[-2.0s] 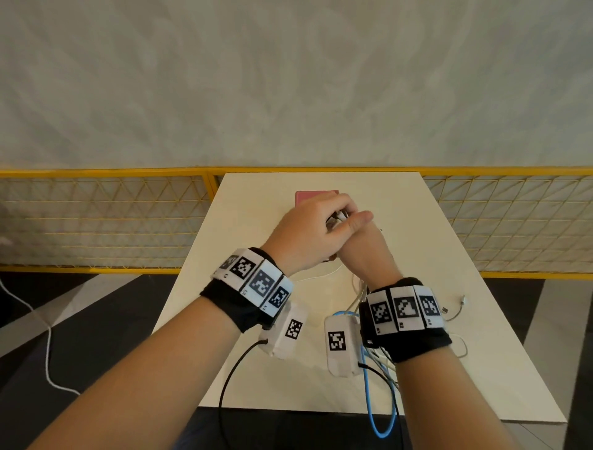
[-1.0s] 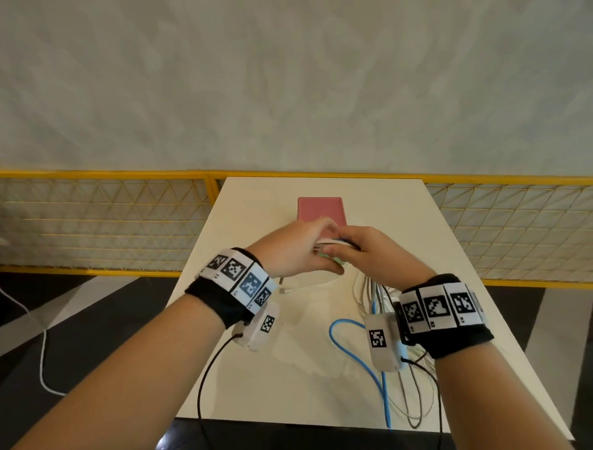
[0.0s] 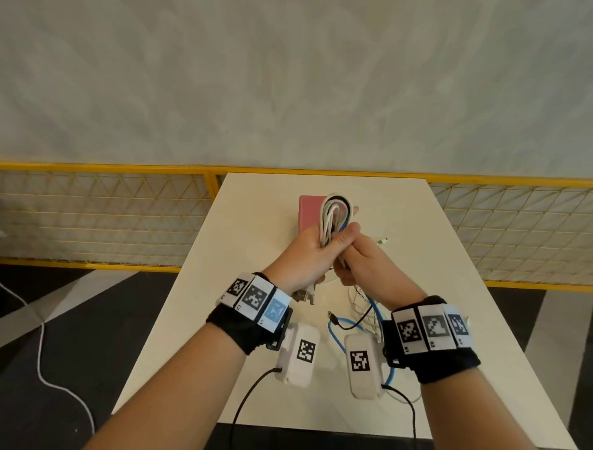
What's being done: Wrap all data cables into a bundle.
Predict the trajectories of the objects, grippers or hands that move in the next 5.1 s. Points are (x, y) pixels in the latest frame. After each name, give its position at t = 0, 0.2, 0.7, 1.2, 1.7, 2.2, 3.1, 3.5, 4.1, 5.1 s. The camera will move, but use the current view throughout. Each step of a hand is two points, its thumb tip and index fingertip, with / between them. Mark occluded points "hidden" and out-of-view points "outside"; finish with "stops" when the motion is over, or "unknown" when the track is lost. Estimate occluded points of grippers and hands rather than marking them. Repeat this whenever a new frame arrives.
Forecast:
bundle of white, blue and black data cables: (335, 223) (336, 223) (324, 225) (283, 204) (261, 186) (305, 231) (306, 221) (308, 228) (292, 227) (255, 178)
left hand: (357, 224)/(357, 241) (360, 216)/(360, 235) (353, 219)/(363, 226) (293, 170)/(310, 196) (289, 151)/(279, 191) (329, 225)/(317, 237) (322, 212)/(307, 239) (341, 228)/(321, 231) (312, 219)/(311, 232) (285, 146)/(281, 172)
right hand: (333, 238)/(332, 251) (324, 269)/(316, 243) (317, 254)/(306, 230) (327, 257)/(326, 255) (315, 264)/(311, 275) (340, 236)/(332, 211) (337, 217)/(336, 233) (320, 223)/(304, 229) (309, 226)/(308, 211) (287, 247)/(287, 259)

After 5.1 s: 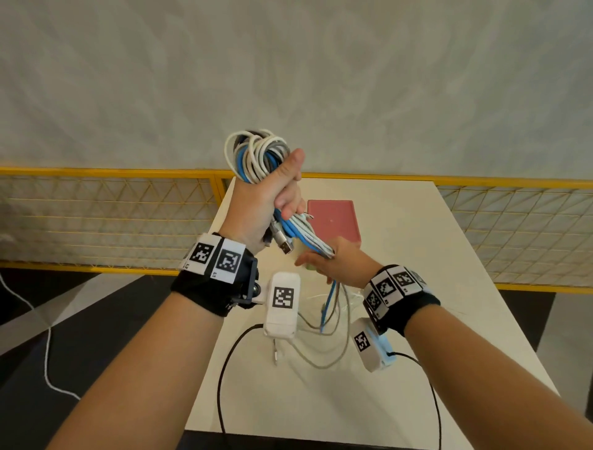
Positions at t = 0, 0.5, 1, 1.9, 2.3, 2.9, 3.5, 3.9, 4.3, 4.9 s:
bundle of white, blue and black data cables: (269, 186) (304, 227) (304, 231) (304, 222) (305, 221) (283, 207) (292, 233) (312, 249) (315, 258) (301, 244)
left hand: (301, 154)/(297, 181) (336, 222)/(317, 232) (320, 232)/(319, 232) (336, 215)/(313, 228) (326, 224)/(321, 222) (311, 192)/(305, 199) (321, 222)/(311, 234) (338, 251)/(329, 249) (330, 273)/(327, 261) (319, 243)/(315, 245)
right hand: (299, 255)/(300, 267) (330, 220)/(325, 190) (323, 232)/(314, 195) (326, 213)/(316, 233) (317, 220)/(305, 209) (302, 271)/(300, 251) (327, 271)/(327, 269) (328, 239)/(326, 180) (326, 277)/(340, 173) (344, 227)/(318, 237)

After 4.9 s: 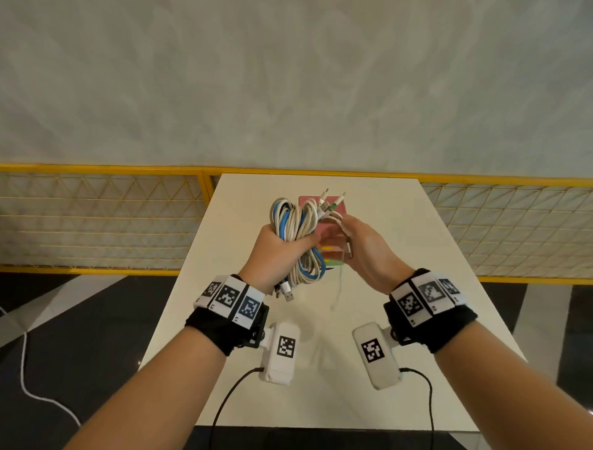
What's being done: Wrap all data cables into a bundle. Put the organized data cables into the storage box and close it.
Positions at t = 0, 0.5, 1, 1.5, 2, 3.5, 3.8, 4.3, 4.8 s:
bundle of white, blue and black data cables: (298, 237) (302, 232) (279, 211) (292, 232) (284, 224) (322, 240) (323, 241) (322, 245) (314, 263)
green plastic drawer with yellow handle: (331, 263) (331, 263) (331, 263) (331, 263) hidden (333, 247) (330, 253) (335, 262) (347, 248)
left hand: (316, 236)/(312, 238) (327, 233)/(321, 223) (303, 209)/(298, 209) (318, 226)/(312, 225) (315, 225)/(304, 219) (315, 249)/(314, 223) (314, 252)/(311, 235) (321, 252)/(317, 242) (324, 262)/(320, 268)
right hand: (340, 220)/(315, 230) (319, 221)/(296, 221) (333, 238)/(318, 253) (323, 244)/(331, 209) (309, 253)/(296, 219) (326, 264)/(334, 261) (339, 261)/(352, 257) (346, 286)/(347, 266) (341, 283)/(336, 252)

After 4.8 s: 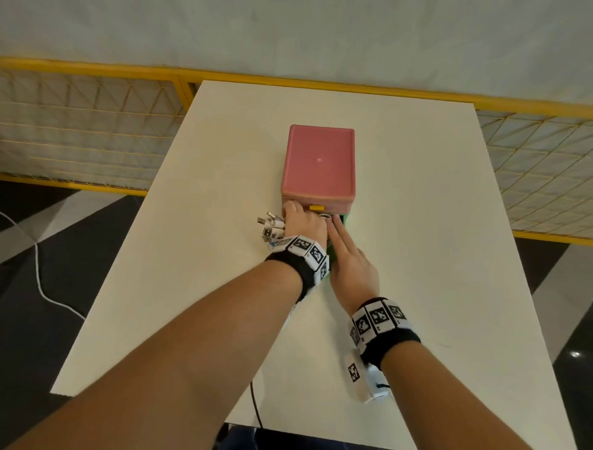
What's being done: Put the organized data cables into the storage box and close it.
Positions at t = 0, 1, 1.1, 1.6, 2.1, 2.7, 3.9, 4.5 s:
bundle of white, blue and black data cables: (298, 225) (321, 226) (321, 226) (319, 226) (316, 225) (313, 240) (322, 241) (303, 230)
green plastic drawer with yellow handle: (332, 247) (332, 247) (332, 247) (332, 247) (332, 247) (332, 247) (332, 247) (305, 259)
left hand: (312, 226)/(307, 233) (314, 239)/(304, 235) (313, 238)/(304, 233) (321, 246)/(311, 229) (318, 248)/(302, 228) (322, 254)/(309, 224) (320, 261)/(318, 252) (300, 180)/(315, 167)
right hand: (330, 258)/(328, 217) (337, 262)/(331, 223) (336, 263)/(329, 223) (331, 258)/(321, 217) (336, 262)/(323, 223) (339, 261)/(330, 228) (333, 262)/(321, 264) (341, 291)/(323, 274)

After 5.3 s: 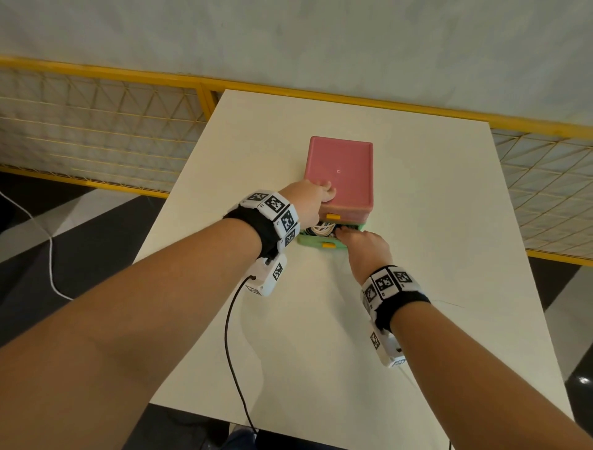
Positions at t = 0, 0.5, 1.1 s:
bundle of white, blue and black data cables: (323, 229) (331, 227) (335, 227)
right hand: (351, 242)/(335, 231) (331, 252)/(318, 230) (343, 240)/(355, 219)

